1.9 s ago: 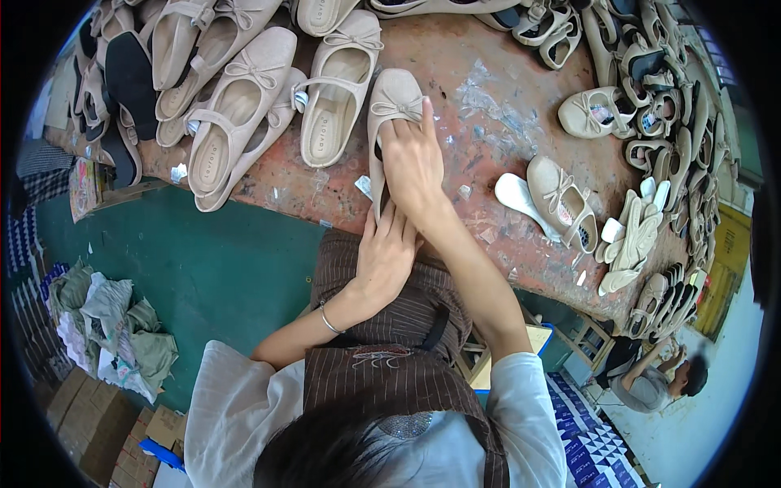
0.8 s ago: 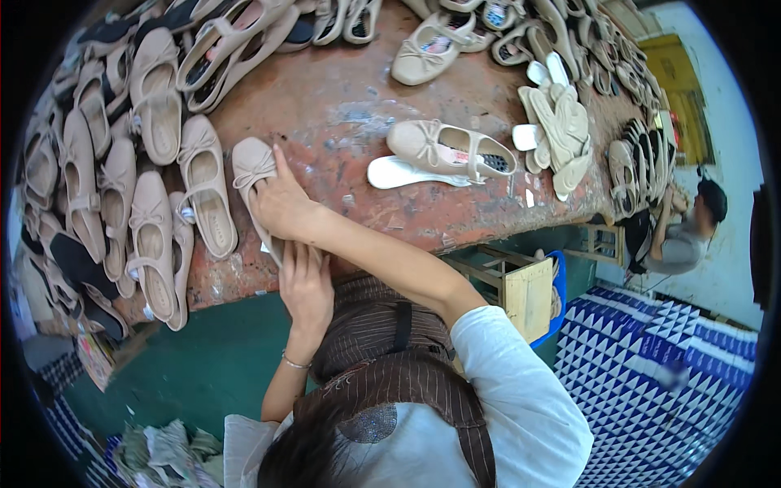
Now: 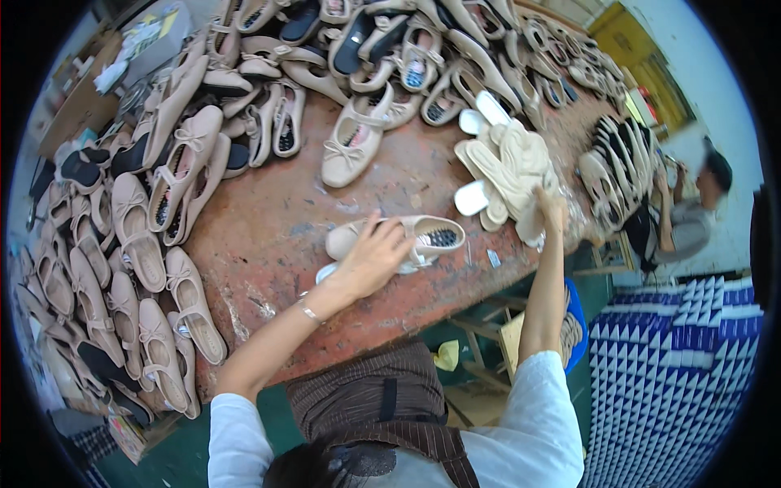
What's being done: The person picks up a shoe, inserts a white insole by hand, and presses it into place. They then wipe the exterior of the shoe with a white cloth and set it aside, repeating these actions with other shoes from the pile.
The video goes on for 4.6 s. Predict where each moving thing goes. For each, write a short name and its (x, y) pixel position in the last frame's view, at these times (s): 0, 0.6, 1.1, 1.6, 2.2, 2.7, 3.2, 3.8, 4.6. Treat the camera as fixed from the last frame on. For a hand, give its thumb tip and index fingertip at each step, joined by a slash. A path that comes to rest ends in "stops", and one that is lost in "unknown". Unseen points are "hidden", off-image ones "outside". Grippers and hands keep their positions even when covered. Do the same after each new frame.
beige bow flat shoe without insole: (397, 239) (264, 201) stops
white insole: (360, 268) (390, 213) stops
beige bow flat shoe: hidden hidden (330, 135) (307, 330) (305, 331) (305, 330) (308, 329) (309, 329) (304, 292)
beige and white insole: (535, 213) (386, 254) (477, 221) (368, 319) (325, 323) (315, 327) (317, 328) (317, 327) (310, 326)
left hand: (392, 261)/(410, 240) (313, 95)/(307, 82) (300, 194)/(295, 190) (268, 360)/(244, 347) (294, 358)/(255, 337) (283, 349)/(259, 338) (279, 344)/(264, 339) (262, 340)/(262, 339) (359, 356)/(343, 331)
right hand: (538, 189)/(551, 204) (403, 242)/(383, 243) (498, 203)/(466, 199) (366, 335)/(343, 328) (320, 339)/(306, 332) (310, 344)/(297, 338) (310, 342)/(298, 339) (316, 351)/(296, 344) (313, 340)/(297, 316)

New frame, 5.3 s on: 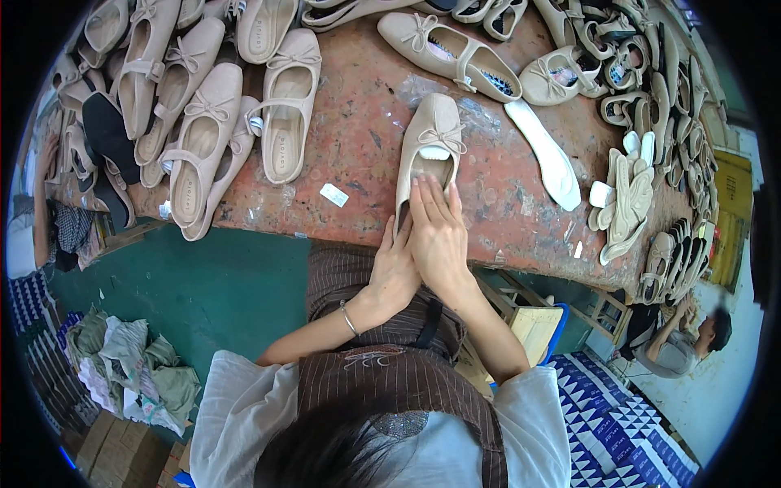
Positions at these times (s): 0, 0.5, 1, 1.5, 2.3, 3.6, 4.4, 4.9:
beige bow flat shoe: hidden hidden hidden hidden (599, 49) (398, 188) (400, 189) (420, 174)
beige and white insole: hidden hidden hidden (643, 200) (630, 240) (409, 190) (412, 193) (425, 176)
right hand: (422, 188)/(424, 150) (417, 170)/(419, 149) (403, 154)/(414, 117) (608, 205)/(628, 194) (652, 249)/(640, 216) (392, 206)/(384, 196) (383, 216)/(356, 198) (440, 163)/(451, 148)

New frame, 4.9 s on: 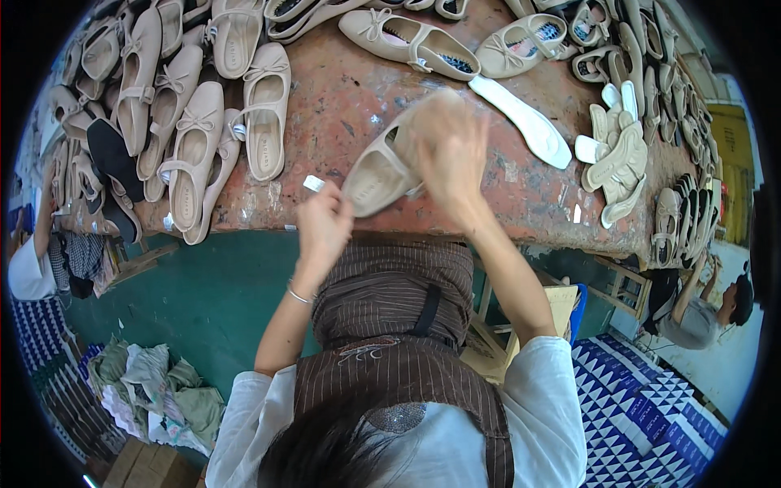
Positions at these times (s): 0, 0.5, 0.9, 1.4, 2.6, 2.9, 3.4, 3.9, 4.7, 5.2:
beige bow flat shoe: (397, 156) (414, 146) (414, 142) (418, 141) hidden hidden hidden hidden hidden hidden
beige and white insole: (400, 156) (413, 175) (405, 148) hidden hidden hidden hidden hidden hidden hidden
beige bow flat shoe: outside outside outside outside outside outside (404, 161) (368, 176) (356, 167) (353, 172)
beige and white insole: hidden hidden hidden hidden (614, 144) (643, 187) (548, 190) (464, 184) (389, 184) (391, 190)
left hand: (348, 200)/(344, 208) (425, 241)/(425, 208) (420, 234)/(423, 206) (421, 236)/(422, 212) (507, 8)/outside outside (353, 161)/(374, 154) (335, 201)/(303, 175) (330, 193)/(311, 179) (310, 184)/(310, 179)
right hand: (412, 142)/(421, 126) (410, 184)/(410, 169) (414, 160)/(416, 133) (409, 144)/(411, 128) (607, 152)/(618, 150) (654, 186)/(663, 181) (565, 187)/(548, 180) (465, 200)/(454, 164) (370, 198)/(362, 190) (366, 213)/(344, 202)

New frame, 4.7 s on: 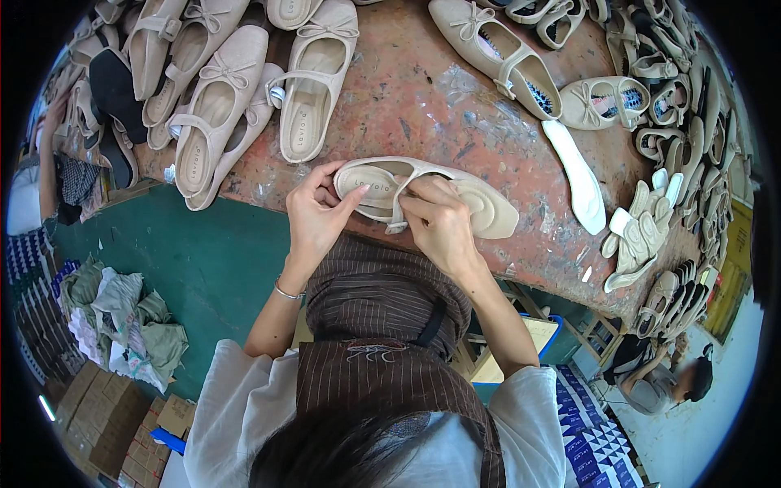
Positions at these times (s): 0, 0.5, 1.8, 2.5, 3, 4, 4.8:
beige bow flat shoe: (415, 193) (416, 198) (465, 173) (451, 167) (458, 161) hidden hidden
beige and white insole: (430, 200) (430, 207) (466, 183) hidden hidden hidden hidden
beige bow flat shoe: hidden hidden hidden hidden hidden (652, 1) (432, 188)
beige and white insole: hidden hidden hidden hidden hidden (643, 297) (512, 232)
left hand: (362, 189)/(344, 166) (342, 172)/(343, 166) (436, 259)/(446, 226) (427, 253)/(434, 227) (401, 219)/(402, 197) (635, 14)/(636, 6) (358, 182)/(336, 150)
right hand: (406, 209)/(400, 199) (396, 223)/(377, 204) (469, 191)/(478, 172) (444, 178)/(453, 162) (476, 207)/(469, 183) (653, 300)/(650, 285) (499, 246)/(499, 218)

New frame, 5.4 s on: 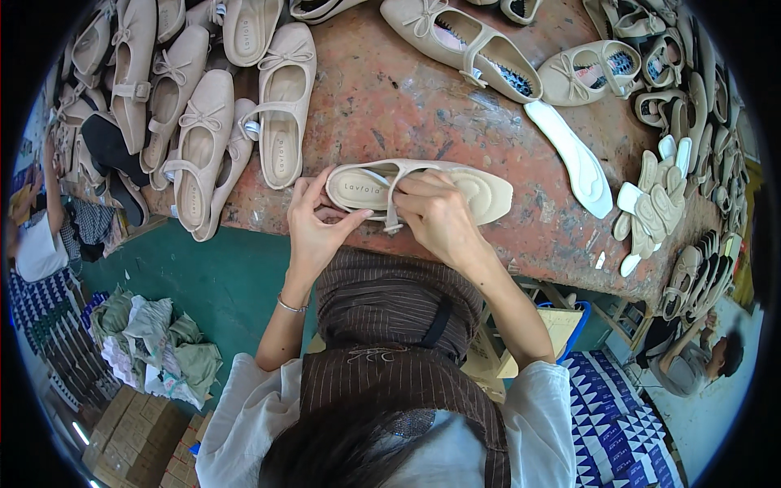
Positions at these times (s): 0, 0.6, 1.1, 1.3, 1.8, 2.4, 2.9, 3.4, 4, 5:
beige bow flat shoe: (409, 192) (411, 195) (432, 165) (441, 156) (447, 148) (449, 145) (434, 137) hidden hidden hidden
beige and white insole: (421, 193) (423, 198) (436, 164) (438, 183) (435, 154) hidden hidden hidden hidden hidden
beige bow flat shoe: (638, 26) (638, 26) (638, 26) (638, 26) (638, 26) (638, 26) (638, 26) (638, 26) (638, 27) (402, 215)
beige and white insole: hidden hidden hidden hidden hidden hidden hidden (662, 203) (671, 258) (444, 224)
left hand: (366, 209)/(337, 167) (341, 171)/(339, 170) (381, 214)/(370, 212) (425, 251)/(421, 223) (425, 244)/(430, 214) (425, 246)/(431, 219) (414, 211)/(419, 190) unknown
right hand: (406, 210)/(396, 200) (399, 224)/(371, 205) (475, 150)/(483, 126) (444, 193)/(452, 164) (438, 159)/(446, 126) (434, 156)/(450, 122) (449, 181)/(433, 163) (649, 223)/(659, 208) (694, 268)/(677, 236) (416, 239)/(409, 224)

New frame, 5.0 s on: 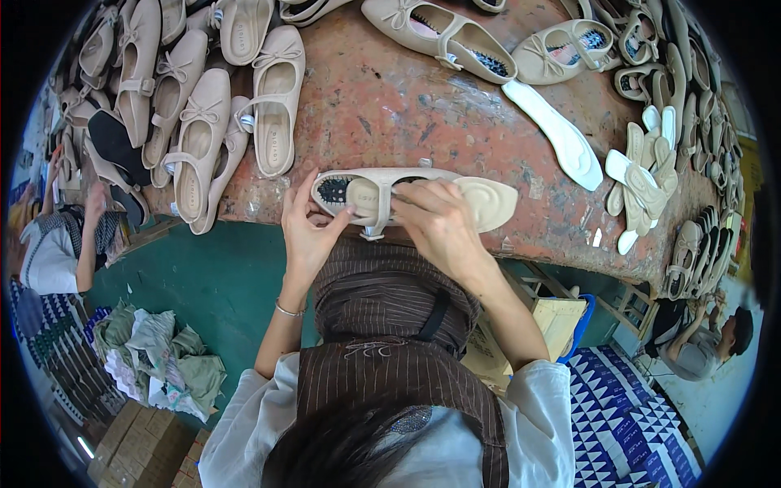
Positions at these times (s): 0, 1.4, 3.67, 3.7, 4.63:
beige bow flat shoe: (390, 196) (402, 191) (438, 149) (435, 149) hidden
beige and white insole: (432, 203) (408, 196) hidden hidden hidden
left hand: (347, 207)/(318, 168) (324, 175)/(327, 175) (420, 248)/(427, 222) (419, 249)/(427, 223) unknown
right hand: (406, 220)/(398, 204) (399, 228)/(390, 212) (428, 163)/(437, 137) (430, 157)/(439, 132) (627, 203)/(640, 188)

